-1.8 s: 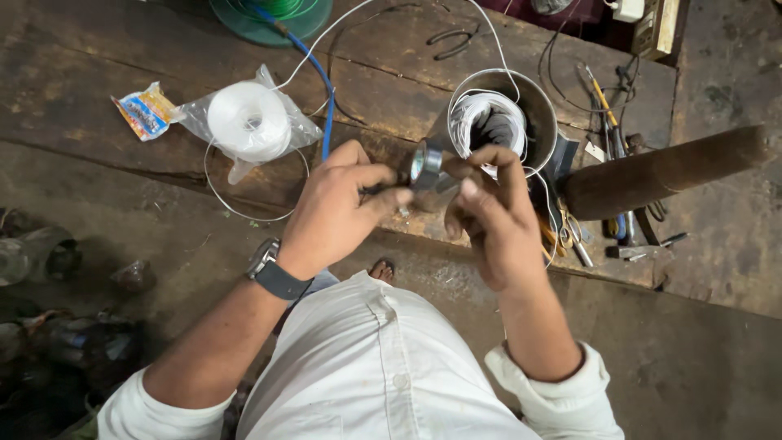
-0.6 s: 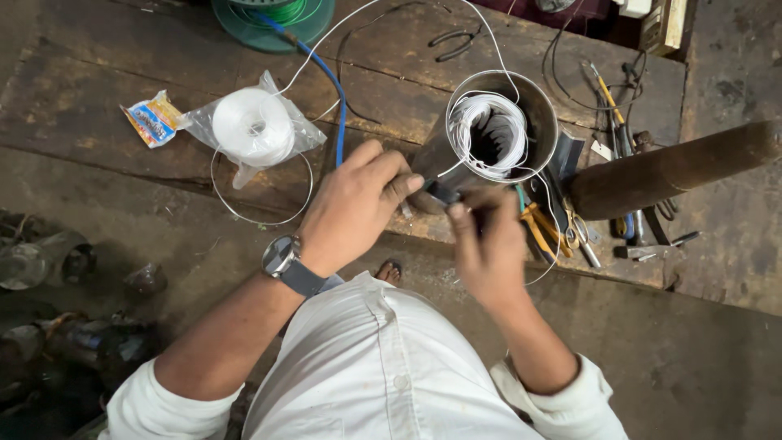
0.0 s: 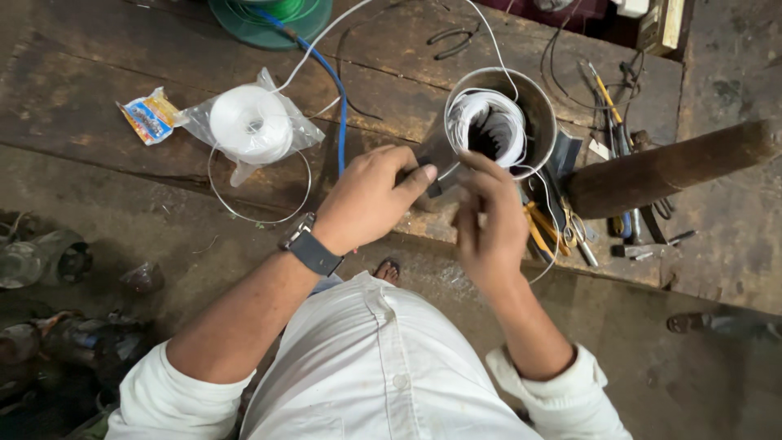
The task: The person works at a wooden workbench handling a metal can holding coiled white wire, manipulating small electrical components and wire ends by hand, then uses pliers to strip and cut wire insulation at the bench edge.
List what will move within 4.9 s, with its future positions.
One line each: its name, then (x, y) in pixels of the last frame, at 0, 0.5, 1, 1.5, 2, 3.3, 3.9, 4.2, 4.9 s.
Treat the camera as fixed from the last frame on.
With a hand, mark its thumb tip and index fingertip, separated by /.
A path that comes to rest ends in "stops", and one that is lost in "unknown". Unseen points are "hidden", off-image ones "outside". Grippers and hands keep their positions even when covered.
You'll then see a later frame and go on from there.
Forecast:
black electrical tape roll: (442, 181) (440, 166) (443, 200) (439, 203) (446, 272) hidden hidden hidden hidden
blue cable with yellow and blue leads: (342, 105) (346, 104) (347, 104) (354, 108) (359, 111) (367, 139) (373, 158) (382, 174) (374, 158)
left hand: (431, 173)/(413, 179) (420, 187)/(410, 178) (439, 179)/(420, 166) (432, 189)/(433, 176) (436, 199)/(420, 185) (466, 195)/(468, 177) (459, 208)/(485, 204) (415, 320)/(442, 318) (543, 211)/(573, 193)
right hand: (458, 192)/(460, 174) (466, 189)/(472, 163) (436, 202)/(435, 192) (437, 200)/(430, 183) (453, 288)/(439, 270) (413, 306)/(417, 293) (429, 351)/(441, 347) (427, 353)/(435, 344) (429, 321)/(437, 318)

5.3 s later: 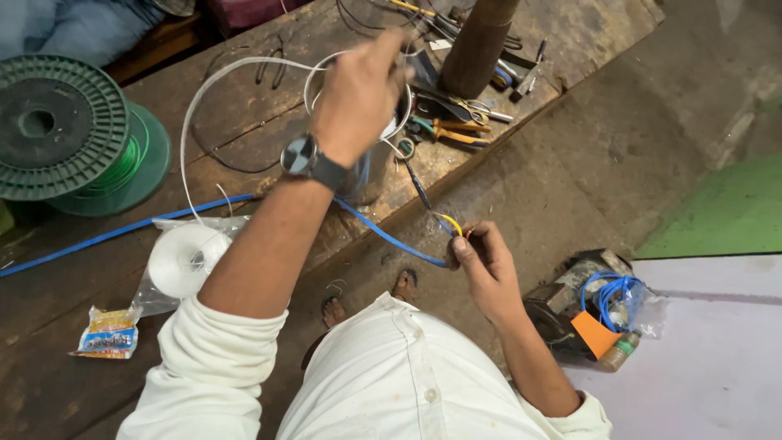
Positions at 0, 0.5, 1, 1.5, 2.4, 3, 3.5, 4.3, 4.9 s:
blue cable with yellow and blue leads: (342, 204) (287, 193) (299, 193) (294, 192) (318, 193) (337, 162) stops
white insulated lead wire: (409, 92) (428, 201) (440, 213) (427, 203) (504, 231) (421, 166) (366, 184) (452, 159) (486, 124)
flat dark steel blade: hidden hidden hidden hidden hidden hidden hidden (505, 103) (510, 120)
left hand: (415, 67)/(413, 40) (407, 180)/(413, 164) (412, 185)/(409, 171) (401, 185)/(410, 173) (425, 218)/(436, 209) (374, 150)/(362, 148) (313, 151)/(305, 155) (419, 152)/(408, 143) (436, 148)/(427, 131)
right hand: (461, 242)/(461, 237) (467, 233)/(459, 226) (458, 235)/(447, 226) (422, 247)/(437, 206) (444, 229)/(445, 221) (492, 215)/(461, 181) (485, 98)/(484, 86) (501, 108)/(497, 97) (520, 133)/(522, 130)

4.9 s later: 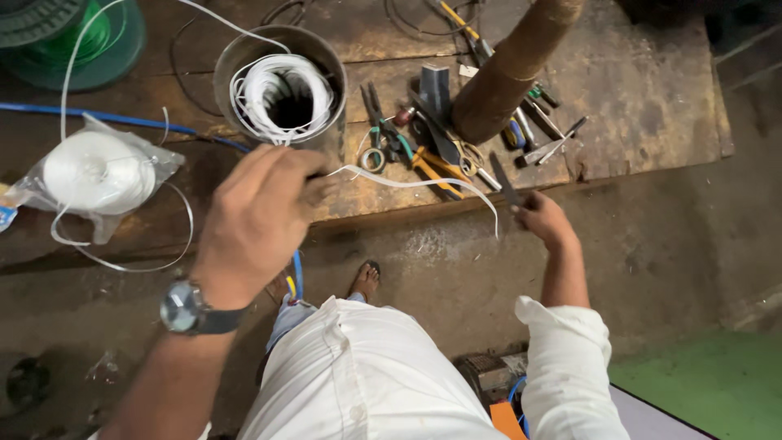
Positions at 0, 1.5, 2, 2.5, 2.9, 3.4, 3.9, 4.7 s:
white insulated lead wire: (415, 183) (465, 218) (514, 199) (513, 194) (513, 230) (512, 237) (473, 219) (470, 246)
flat dark steel blade: (506, 187) (393, 200) (656, 224) (417, 190) (411, 190) (480, 227) (419, 205) (483, 224)
left hand: (327, 185)/(317, 162) (369, 206)/(354, 202) (368, 212)/(345, 213) (377, 209)/(356, 208) (381, 218)/(352, 210) (376, 216)/(353, 211) (373, 216)/(344, 211) (357, 214)/(322, 211)
right hand: (509, 205)/(515, 203) (394, 217)/(385, 180) (602, 237)/(612, 194) (407, 217)/(411, 165) (398, 211)/(401, 163) (471, 240)/(461, 190) (408, 234)/(418, 178) (461, 248)/(456, 194)

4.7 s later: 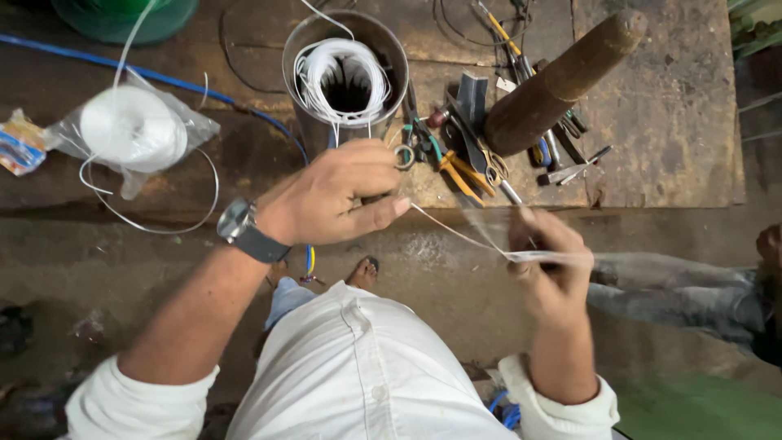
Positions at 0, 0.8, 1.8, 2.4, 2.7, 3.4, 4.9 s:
white insulated lead wire: (507, 254) (514, 268) (517, 256) (523, 223) (500, 199) (541, 236) (539, 287)
flat dark steel blade: (519, 235) (428, 231) (423, 214) (533, 218) (449, 245) (550, 260) (422, 223)
left hand: (403, 207)/(367, 199) (399, 209)/(371, 194) (411, 209)/(394, 196) (408, 203)/(375, 193) (416, 204)/(403, 191) (419, 218)/(404, 208) (413, 224)/(395, 212)
right hand: (496, 255)/(496, 203) (443, 251)/(447, 232) (427, 227)/(438, 187) (497, 239)/(502, 198) (447, 256)/(442, 210) (520, 249)/(529, 214) (421, 226)/(425, 201)

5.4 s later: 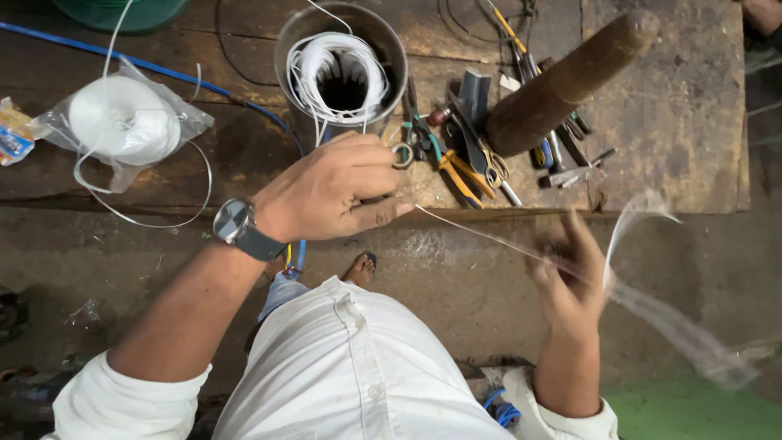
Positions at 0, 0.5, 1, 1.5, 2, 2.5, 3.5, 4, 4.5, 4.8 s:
white insulated lead wire: (544, 259) (556, 230) (530, 232) (567, 255) (550, 243) (550, 242) (544, 277) (572, 259) (562, 283) (553, 276)
flat dark steel blade: (560, 259) (446, 225) (555, 253) (482, 249) (461, 237) (448, 242) (446, 221) (483, 245) (533, 276) (492, 227)
left hand: (411, 211)/(370, 200) (418, 212)/(406, 203) (413, 221)/(396, 212) (430, 228)/(402, 217) (415, 215)/(403, 212) (413, 216)/(407, 212) (429, 234)/(401, 214) (432, 220)/(388, 204) (423, 222)/(382, 204) (428, 217)/(380, 198)
right hand: (528, 248)/(522, 234) (455, 243)/(439, 208) (538, 273)/(528, 226) (482, 267)/(477, 227) (478, 245)/(459, 211) (464, 253)/(447, 213) (444, 238)/(450, 200) (477, 255)/(473, 219) (510, 277)/(514, 247) (491, 249)/(487, 211)

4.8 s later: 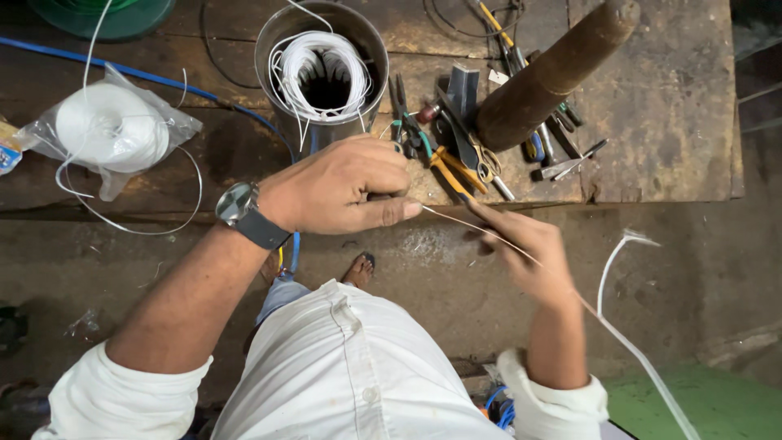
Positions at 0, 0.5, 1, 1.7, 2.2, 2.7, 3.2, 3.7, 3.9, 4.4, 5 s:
white insulated lead wire: (544, 266) (532, 287) (545, 197) (517, 218) (547, 232) (519, 232) (510, 211) (554, 236) (546, 240) (538, 289) (510, 235)
flat dark steel blade: (483, 220) (433, 229) (443, 245) (524, 244) (507, 242) (446, 206) (536, 224) (461, 233) (558, 262) (539, 314) (451, 212)
left hand: (415, 212)/(367, 194) (409, 222)/(377, 204) (415, 207)/(392, 198) (399, 210)/(386, 206) (411, 217)/(382, 206) (421, 216)/(394, 205) (411, 202)/(373, 194) (415, 211)/(386, 200) (420, 210)/(386, 200) (425, 242)/(453, 239) (259, 173)/(248, 140)
right hand: (483, 243)/(477, 204) (435, 244)/(441, 210) (449, 261)/(446, 221) (516, 260)/(510, 214) (486, 257)/(481, 215) (437, 222)/(453, 181) (529, 237)/(539, 195) (457, 252)/(451, 220) (528, 264)/(540, 237) (515, 315)/(538, 293) (454, 230)/(461, 200)

